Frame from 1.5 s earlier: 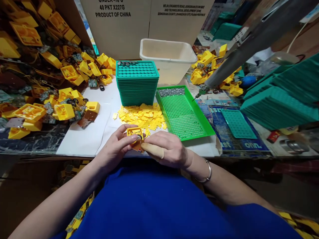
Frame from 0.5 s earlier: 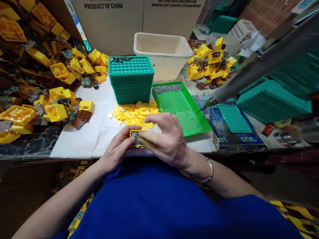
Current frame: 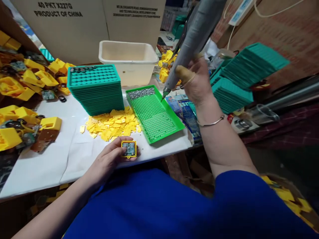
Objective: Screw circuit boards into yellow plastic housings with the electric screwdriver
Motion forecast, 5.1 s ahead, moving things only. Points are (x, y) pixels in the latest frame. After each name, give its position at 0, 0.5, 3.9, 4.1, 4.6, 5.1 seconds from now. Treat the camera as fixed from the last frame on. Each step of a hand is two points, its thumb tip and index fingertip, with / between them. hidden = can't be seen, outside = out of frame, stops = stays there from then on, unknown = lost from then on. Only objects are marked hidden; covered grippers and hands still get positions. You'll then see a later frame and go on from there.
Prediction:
yellow plastic housing: (129, 149) (132, 147) (101, 151) (96, 151) (89, 148) (93, 149)
grey electric screwdriver: (192, 43) (194, 63) (203, 34) stops
left hand: (129, 147)/(132, 140) (133, 144)/(135, 139) (99, 143)/(107, 140) (90, 143)/(100, 141) (95, 154)/(87, 138) (104, 154)/(95, 138)
right hand: (177, 67)/(177, 64) (169, 81)/(162, 86) (92, 68)/(84, 73) (95, 70)/(92, 74) (78, 132)/(76, 134) (96, 149)/(97, 148)

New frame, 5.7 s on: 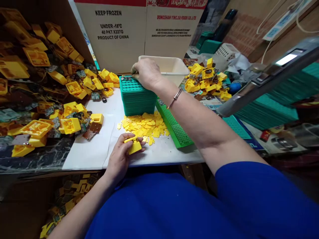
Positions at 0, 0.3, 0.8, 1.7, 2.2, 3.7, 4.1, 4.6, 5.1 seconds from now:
yellow plastic housing: (133, 145) (130, 142) (123, 145) (109, 150) (109, 147) (155, 144) (161, 143) stops
grey electric screwdriver: (272, 76) (272, 76) (272, 76) (272, 76) (272, 76) (272, 76) (253, 69) (238, 78) (239, 80)
flat yellow battery cover: (119, 126) (119, 126) (119, 126) (115, 127) (116, 125) (154, 141) (161, 140) stops
right hand: (134, 75)/(132, 76) (130, 82)/(129, 82) (134, 140)/(136, 138) (117, 124)/(115, 126) (117, 128)/(115, 126) (247, 103)/(235, 100) (217, 87)/(213, 92) (205, 89)/(196, 94) (205, 91)/(201, 98)

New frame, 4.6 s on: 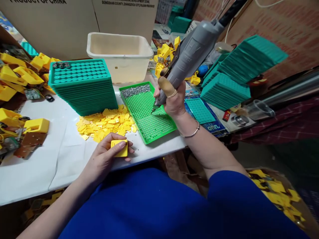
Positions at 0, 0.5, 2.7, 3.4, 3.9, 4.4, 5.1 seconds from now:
grey electric screwdriver: (187, 61) (189, 63) (175, 59) stops
yellow plastic housing: (37, 126) (37, 126) (37, 126) (43, 129) outside outside (69, 173)
small circuit board: (33, 140) (33, 140) (33, 140) hidden hidden (40, 142) (82, 156)
left hand: (127, 143)/(125, 142) (127, 143)/(125, 142) (20, 220)/(32, 207) (28, 136)/(43, 122) outside outside/(1, 138) (70, 193)/(67, 170)

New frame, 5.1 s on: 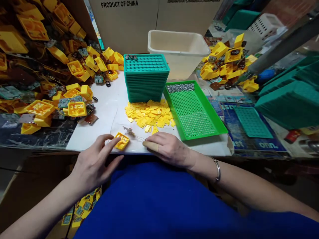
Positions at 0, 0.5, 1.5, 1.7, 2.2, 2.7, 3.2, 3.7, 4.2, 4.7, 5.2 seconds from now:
yellow plastic housing: (121, 141) (128, 144) (135, 142) (139, 140) (144, 135) (146, 137) (144, 131) (147, 131) (147, 133) (148, 136) (152, 136)
small circuit board: (130, 131) (130, 131) (129, 129) hidden hidden hidden (151, 136) (150, 147) (145, 145) (146, 139) (149, 137)
left hand: (120, 156)/(121, 138) (130, 151)/(126, 140) (138, 149)/(134, 137) (143, 147)/(139, 135) (151, 142)/(145, 128) (147, 143)/(145, 129) (150, 131)/(144, 123) (151, 136)/(148, 125) (151, 135)/(149, 128) (147, 138)/(152, 128) (148, 136)/(154, 126)
right hand: (149, 147)/(145, 145) (149, 141)/(150, 143) (147, 137)/(146, 137) (146, 138)/(143, 137) (148, 138)/(147, 139) (157, 133)/(150, 122) (156, 138)/(154, 130) (159, 152)/(153, 149) (154, 148)/(147, 145) (151, 142)/(146, 137) (151, 135)/(145, 133)

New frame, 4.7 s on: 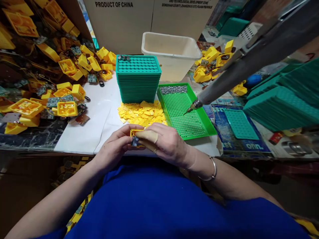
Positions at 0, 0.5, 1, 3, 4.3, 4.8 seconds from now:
grey electric screwdriver: (249, 60) (249, 60) (249, 60) (253, 60) hidden (270, 57)
yellow plastic housing: (137, 137) (140, 137) (141, 135) (158, 136) (159, 136) (138, 130)
small circuit board: (136, 141) (140, 138) (141, 135) (158, 136) (159, 136) (135, 129)
left hand: (137, 139)/(143, 130) (138, 138)/(144, 127) (141, 135)/(146, 123) (159, 134)/(160, 128) (160, 135)/(164, 129) (147, 131)/(143, 126)
right hand: (140, 143)/(136, 139) (140, 136)/(136, 134) (142, 134)/(141, 129) (220, 75)/(204, 86) unknown

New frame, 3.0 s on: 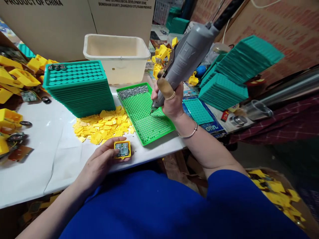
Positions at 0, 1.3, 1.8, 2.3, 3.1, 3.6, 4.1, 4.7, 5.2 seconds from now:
yellow plastic housing: (123, 149) (123, 150) (93, 153) (81, 160) (79, 160) (79, 162) (79, 162) (74, 159) (59, 175)
small circuit board: (123, 149) (123, 150) (88, 154) hidden hidden hidden hidden hidden hidden
left hand: (121, 148)/(125, 139) (123, 149)/(128, 140) (100, 153)/(101, 145) (76, 156)/(88, 147) (89, 166)/(80, 148) (80, 156)/(83, 150) (78, 158)/(81, 151) (86, 162)/(77, 148) (62, 169)/(68, 161)

